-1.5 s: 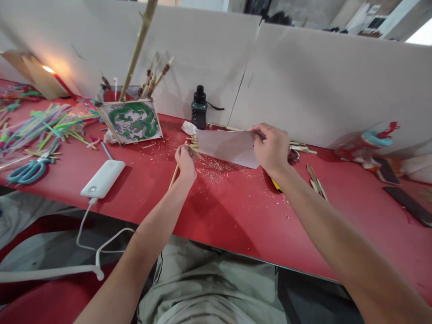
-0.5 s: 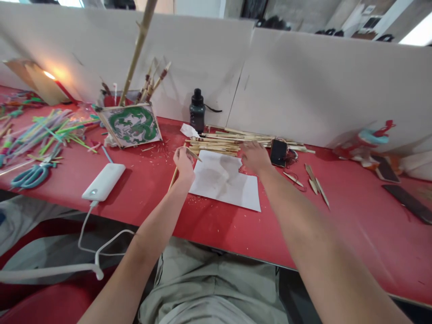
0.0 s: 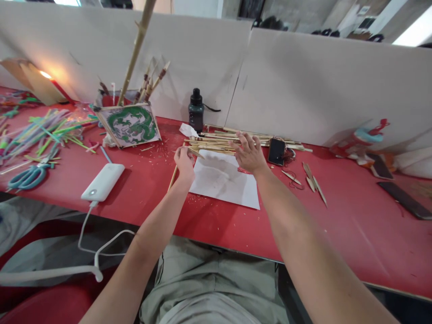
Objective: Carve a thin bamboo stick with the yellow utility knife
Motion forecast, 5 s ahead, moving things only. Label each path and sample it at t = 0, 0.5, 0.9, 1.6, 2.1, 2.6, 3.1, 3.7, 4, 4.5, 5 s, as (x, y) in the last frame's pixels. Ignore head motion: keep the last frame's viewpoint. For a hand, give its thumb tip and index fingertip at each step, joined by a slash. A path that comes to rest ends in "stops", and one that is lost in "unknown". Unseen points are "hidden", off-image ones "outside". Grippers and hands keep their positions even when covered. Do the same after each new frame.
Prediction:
short pointed bamboo stick: (196, 153) (221, 163) (230, 171) (226, 179) (226, 178) (230, 184) (230, 188) (225, 187) (223, 186) (225, 183) hidden
left hand: (187, 146)/(186, 153) (216, 154)/(213, 157) (227, 166)/(225, 167) (218, 181)/(221, 173) stops
right hand: (238, 155)/(229, 142) (233, 159)/(230, 155) (233, 175)/(228, 174) (228, 182)/(224, 176) (229, 179)/(226, 177) (231, 184)/(228, 182) (231, 189)/(226, 184) (227, 185)/(223, 180) (230, 193)/(224, 183) (230, 189)/(224, 181) (228, 184)/(225, 178)

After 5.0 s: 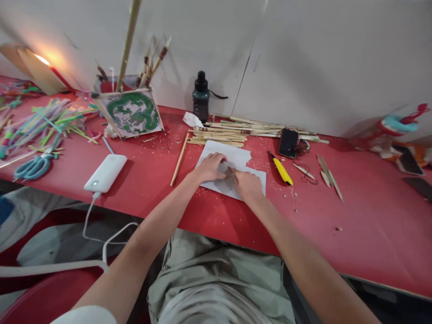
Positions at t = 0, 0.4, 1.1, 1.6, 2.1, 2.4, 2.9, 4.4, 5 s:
short pointed bamboo stick: hidden hidden hidden hidden (237, 190) (237, 174) (247, 167) (244, 169) (248, 171)
left hand: (226, 177)/(226, 163) (225, 178)/(226, 165) (225, 177)/(226, 166) (224, 177)/(226, 165) (224, 177)/(226, 165) (224, 176)/(226, 165) (239, 164)/(239, 164) (240, 160)/(237, 159) (235, 160)/(235, 157)
right hand: (235, 178)/(232, 172) (236, 174)/(231, 169) (235, 172)/(232, 168) (232, 170)/(229, 167) (242, 197)/(237, 189) (239, 177)/(234, 174) (247, 166)/(241, 163) (247, 166)/(244, 180) (244, 168)/(246, 178)

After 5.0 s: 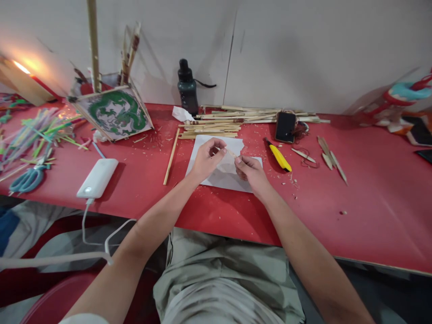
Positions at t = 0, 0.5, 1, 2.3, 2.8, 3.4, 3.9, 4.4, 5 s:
short pointed bamboo stick: (240, 161) (234, 157) (233, 157) (234, 165) hidden hidden (231, 168) (234, 181) (233, 158)
left hand: (225, 150)/(225, 148) (225, 151)/(225, 153) (221, 157)/(223, 154) (226, 168)/(224, 159) (225, 168)/(223, 158) (225, 168)/(222, 155) (226, 169)/(221, 155) (225, 169)/(221, 155) (228, 156)/(228, 156)
right hand: (235, 158)/(239, 169) (232, 159)/(229, 161) (237, 162)/(233, 155) (238, 170)/(232, 165) (234, 170)/(230, 165) (235, 176)/(229, 166) (237, 174)/(230, 166) (246, 187)/(236, 179) (239, 158)/(230, 156)

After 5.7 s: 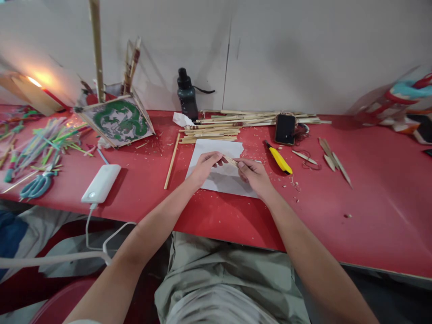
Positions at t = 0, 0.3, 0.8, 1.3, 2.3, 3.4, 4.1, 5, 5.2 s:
short pointed bamboo stick: (232, 162) (232, 162) (231, 162) (231, 162) (223, 159) (224, 161) (213, 164) (205, 171) (207, 173)
yellow utility knife: (279, 158) (279, 158) (279, 158) (279, 158) (276, 154) (246, 164) (236, 164) (230, 176) (232, 177)
left hand: (224, 154)/(226, 162) (224, 156)/(225, 161) (224, 155)/(224, 161) (225, 155)/(227, 160) (230, 154)/(228, 164) (231, 160)/(228, 168) (214, 164)/(215, 180) (207, 173)/(214, 186) (208, 176)/(216, 182)
right hand: (237, 161)/(229, 162) (237, 162)/(229, 163) (237, 163)/(229, 165) (236, 167)/(230, 163) (273, 157)/(278, 150) (242, 166)/(241, 165) (224, 166)/(230, 164) (221, 175)/(228, 178) (223, 176)/(229, 179)

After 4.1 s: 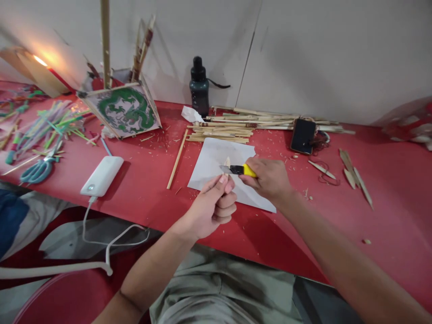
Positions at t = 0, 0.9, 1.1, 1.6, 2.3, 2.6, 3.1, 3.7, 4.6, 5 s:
short pointed bamboo stick: (226, 173) (216, 178) (217, 180) (217, 180) (203, 176) (202, 177) (201, 183) (201, 187) (209, 189) (210, 188)
yellow utility knife: (248, 171) (240, 184) (242, 185) (238, 190) (222, 174) (223, 173) (236, 160) (230, 192) (240, 197) (244, 188)
left hand: (227, 173)/(226, 190) (218, 181)/(224, 195) (218, 184)/(226, 191) (215, 190)/(218, 191) (202, 180)/(205, 185) (203, 176)/(205, 188) (202, 184)/(203, 196) (202, 187)/(204, 189) (209, 190)/(213, 190) (208, 193)/(213, 202)
right hand: (235, 173)/(241, 169) (232, 184)/(237, 186) (234, 185)/(239, 187) (228, 190)/(237, 189) (215, 174)/(228, 174) (214, 174)/(226, 172) (231, 158)/(241, 162) (221, 192)/(233, 193) (229, 197)/(238, 199) (238, 184)/(248, 188)

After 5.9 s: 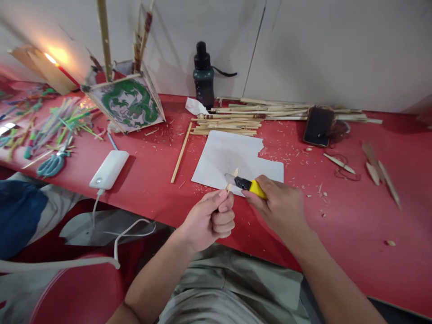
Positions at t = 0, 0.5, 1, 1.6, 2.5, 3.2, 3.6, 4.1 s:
short pointed bamboo stick: (229, 185) (226, 190) (228, 196) (229, 197) (223, 189) (227, 188) (251, 210) outside
yellow utility knife: (256, 188) (257, 190) (262, 194) (263, 202) (278, 165) (275, 158) (287, 168) (287, 168)
left hand: (230, 198)/(222, 219) (224, 191)/(220, 212) (227, 197)/(217, 221) (228, 201)/(217, 224) (220, 193)/(212, 216) (227, 192)/(225, 216) (252, 221)/(241, 239) (294, 290)/(283, 279)
right hand: (252, 177)/(259, 183) (245, 191)/(255, 197) (249, 199)/(260, 201) (249, 205)/(257, 198) (266, 163)/(275, 168) (281, 159)/(285, 156) (252, 214)/(246, 218) (305, 309)/(295, 318)

